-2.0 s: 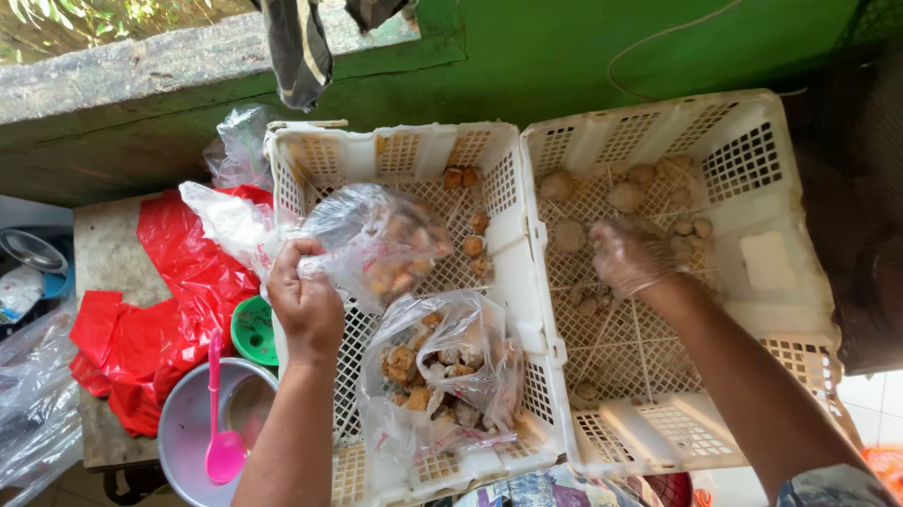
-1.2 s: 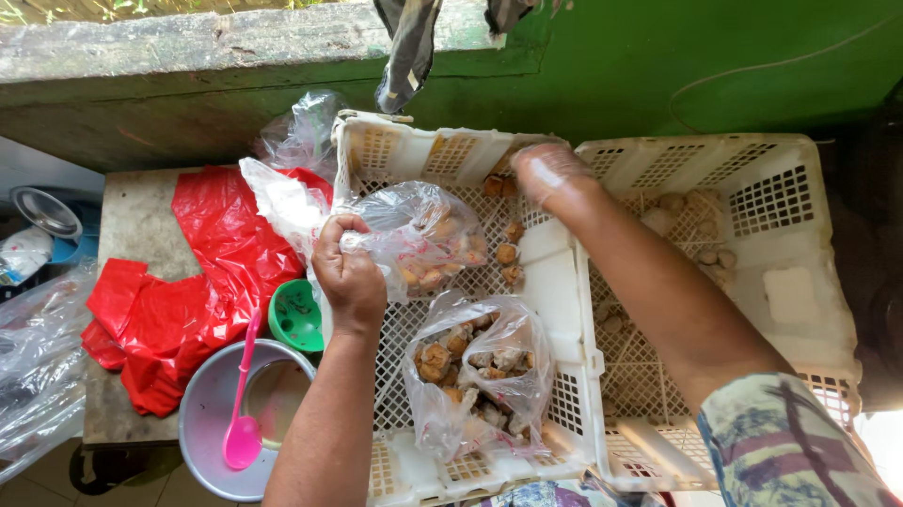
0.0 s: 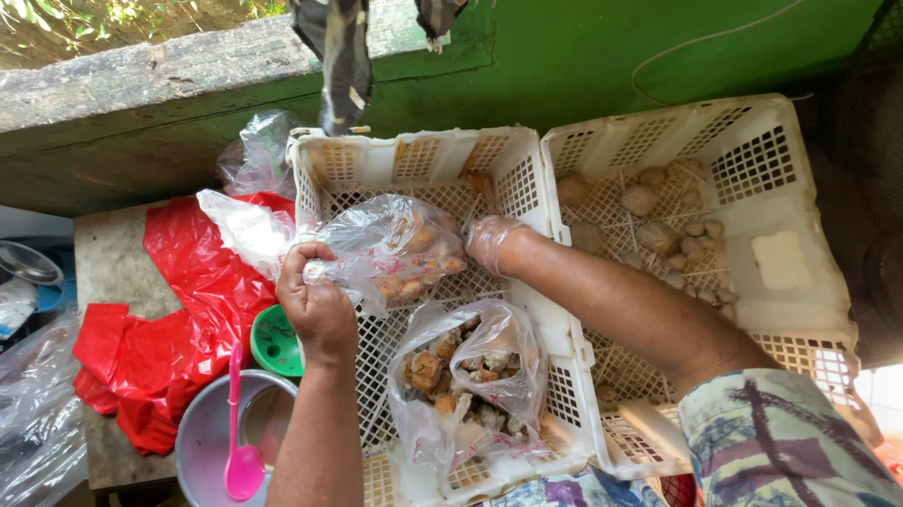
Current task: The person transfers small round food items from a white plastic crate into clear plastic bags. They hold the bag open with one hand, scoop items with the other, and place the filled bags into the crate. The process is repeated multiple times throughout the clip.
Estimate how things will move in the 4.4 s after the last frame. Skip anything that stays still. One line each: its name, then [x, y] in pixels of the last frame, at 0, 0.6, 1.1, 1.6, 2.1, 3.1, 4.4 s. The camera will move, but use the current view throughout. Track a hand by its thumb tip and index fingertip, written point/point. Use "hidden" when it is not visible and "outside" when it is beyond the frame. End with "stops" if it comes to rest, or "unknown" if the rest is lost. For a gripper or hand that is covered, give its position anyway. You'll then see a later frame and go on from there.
clear plastic bag partly filled with fried pieces: [391, 251] [383, 255] [401, 256] [432, 271] stops
clear plastic bag full of fried pieces and meatballs: [466, 377] [466, 377] [466, 377] [466, 377] [471, 396] [488, 403] [451, 401]
handful of fried brown pieces: hidden [472, 247] [646, 297] [629, 335] stops
left hand: [322, 285]/[331, 262] [316, 284]/[324, 265] [339, 282]/[352, 266] [478, 351]/[427, 292] [452, 477]/[437, 455] [428, 480]/[420, 472] [435, 500]/[413, 471]
right hand: [489, 261]/[485, 251] [471, 266]/[467, 258] [690, 289]/[635, 280] [688, 355]/[660, 318] [702, 321]/[690, 307] [488, 249]/[487, 236] [745, 378]/[729, 358]

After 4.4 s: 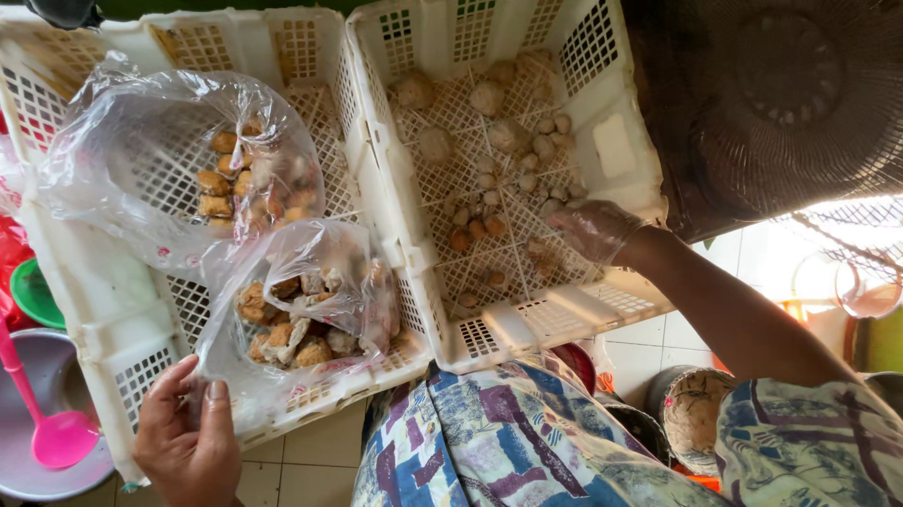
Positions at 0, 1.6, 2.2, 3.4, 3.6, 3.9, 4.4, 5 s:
clear plastic bag full of fried pieces and meatballs: [303, 310] [313, 297] [315, 297] [331, 276] [340, 277] [352, 270] [339, 275] [308, 286]
handful of fried brown pieces: [477, 231] [483, 224] [521, 216] [349, 306] [332, 264] hidden hidden hidden
left hand: [216, 384]/[187, 361] [216, 402]/[191, 367] [209, 396]/[196, 366] [237, 392]/[220, 360] [231, 415]/[216, 383] [191, 428]/[158, 391] [194, 438]/[157, 389] [183, 440]/[164, 413]
right hand: [565, 243]/[556, 228] [462, 266]/[459, 249] [515, 206]/[505, 213] [323, 327]/[303, 319] [296, 263]/[293, 252] [338, 246]/[353, 202] [301, 280]/[298, 260] [466, 225]/[458, 204]

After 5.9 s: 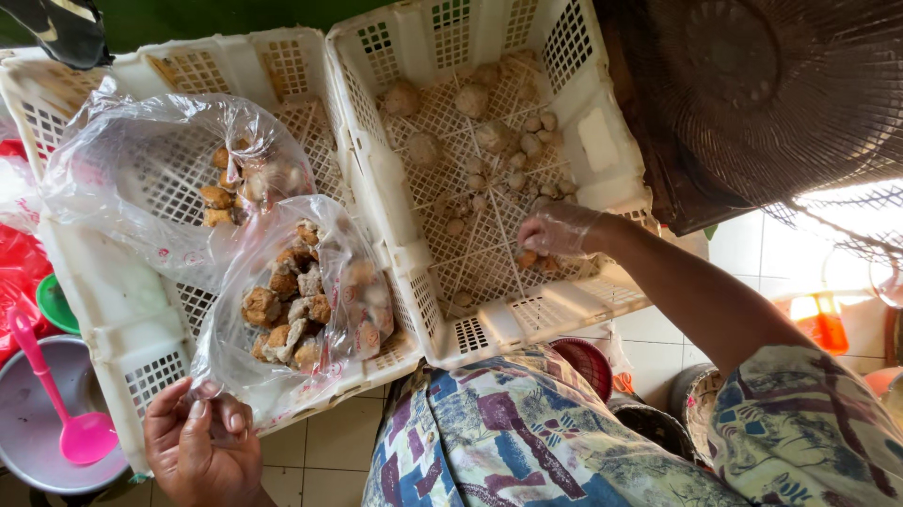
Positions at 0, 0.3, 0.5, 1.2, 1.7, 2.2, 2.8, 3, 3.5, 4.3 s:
clear plastic bag full of fried pieces and meatballs: [301, 299] [294, 306] [284, 313] [242, 338] [254, 343] [285, 321] [313, 301] [328, 298] [293, 323] [261, 336]
left hand: [198, 410]/[187, 394] [199, 418]/[187, 396] [195, 422]/[187, 398] [200, 423]/[188, 380] [188, 435]/[177, 400] [287, 332]/[267, 290] [309, 309]/[306, 286] [341, 316]/[343, 291] [244, 386]/[224, 346] [171, 464]/[154, 373]
right hand: [527, 235]/[522, 236] [541, 221]/[546, 224] [546, 233]/[554, 234] [313, 331]/[310, 308] [331, 295]/[326, 270] [339, 357]/[328, 352] [565, 275]/[563, 264] [553, 211]/[556, 217] [500, 227]/[494, 247] [325, 245]/[321, 236]

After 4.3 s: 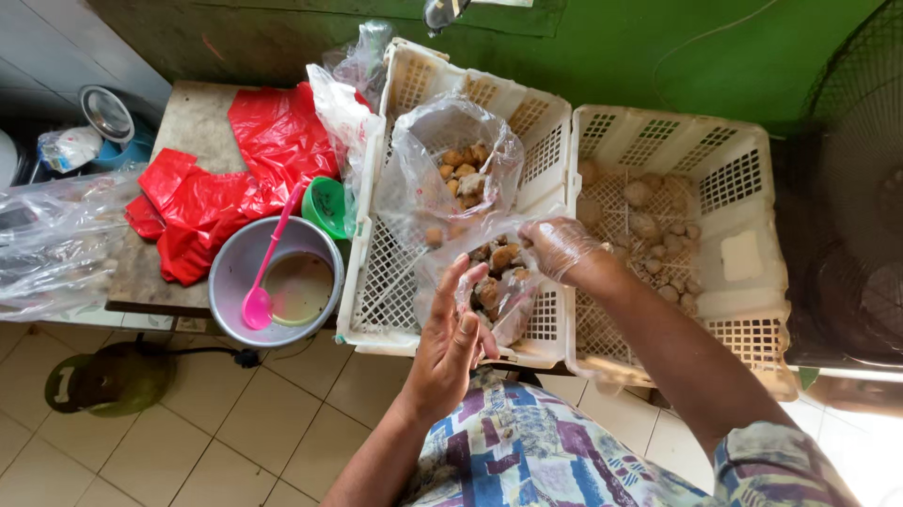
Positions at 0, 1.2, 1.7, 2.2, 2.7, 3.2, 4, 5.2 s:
clear plastic bag full of fried pieces and meatballs: [487, 282] [507, 305] [557, 299] [483, 280] [477, 276] [497, 271] [501, 282] [486, 281]
left hand: [471, 318]/[459, 258] [468, 284]/[479, 248] [541, 275]/[566, 261] [541, 290]/[546, 266] [502, 271]/[504, 262] [491, 269]/[499, 251] [452, 298]/[451, 277] [448, 316]/[451, 293]
right hand: [528, 247]/[525, 240] [505, 261]/[499, 259] [489, 192]/[505, 200] [490, 236]/[492, 236] [555, 294]/[541, 270] [502, 314]/[506, 288] [509, 314]/[510, 303] [647, 338]/[623, 325]

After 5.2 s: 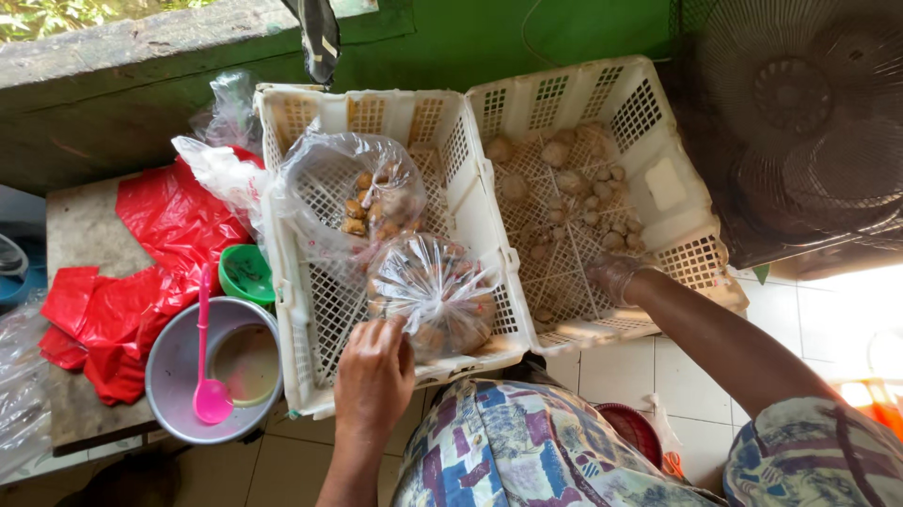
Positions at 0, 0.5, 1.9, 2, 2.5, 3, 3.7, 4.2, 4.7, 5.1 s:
clear plastic bag full of fried pieces and meatballs: [430, 293] [407, 297] [448, 277] [446, 280] [429, 291] [427, 295] [449, 278] [443, 288] [430, 292] [422, 284]
few fried brown pieces: hidden hidden [576, 259] [556, 255] [449, 233] hidden hidden hidden hidden hidden
left hand: [405, 341]/[400, 317] [397, 347]/[391, 328] [407, 318]/[402, 309] [406, 319]/[400, 308] [404, 328]/[398, 325] [408, 322]/[402, 301] [432, 313]/[437, 275] [395, 326]/[395, 307] [361, 308]/[360, 304] [482, 296]/[465, 257]
right hand: [608, 284]/[584, 279] [576, 275]/[576, 263] [592, 269]/[564, 245] [578, 281]/[555, 261] [453, 242]/[443, 232] [480, 245]/[476, 224] [622, 291]/[620, 269] [472, 265]/[458, 256] [470, 246]/[475, 242] [482, 278]/[481, 277]

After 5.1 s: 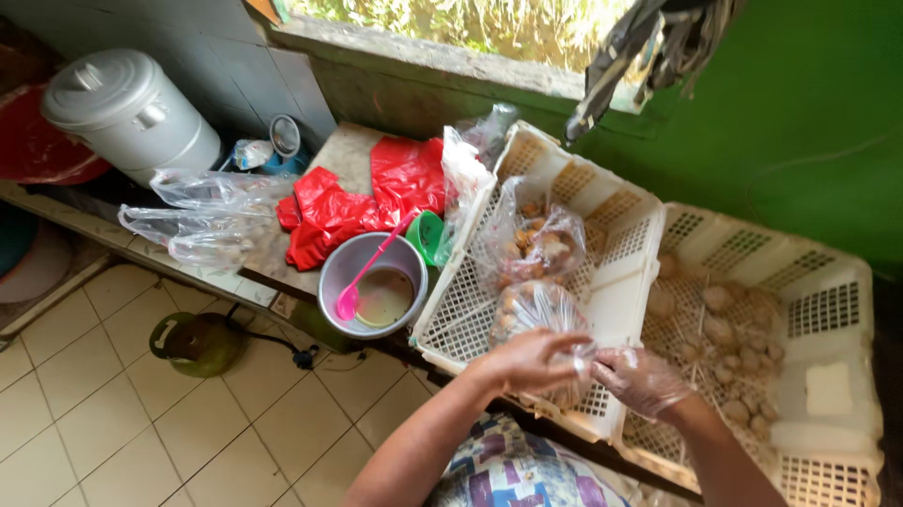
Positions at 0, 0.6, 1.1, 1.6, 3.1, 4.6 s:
clear plastic bag full of fried pieces and meatballs: [540, 331] [539, 320] [546, 327] [546, 331] [556, 337] [583, 373]
left hand: [591, 369]/[591, 331] [560, 315]/[552, 316] [529, 319]/[544, 318] [547, 363]/[581, 322] [552, 338]/[561, 333] [595, 276]/[602, 274]
right hand: [592, 360]/[590, 360] [550, 353]/[546, 346] [556, 355]/[552, 348] [562, 373]/[564, 366] [608, 423]/[613, 392] [606, 408]/[613, 379]

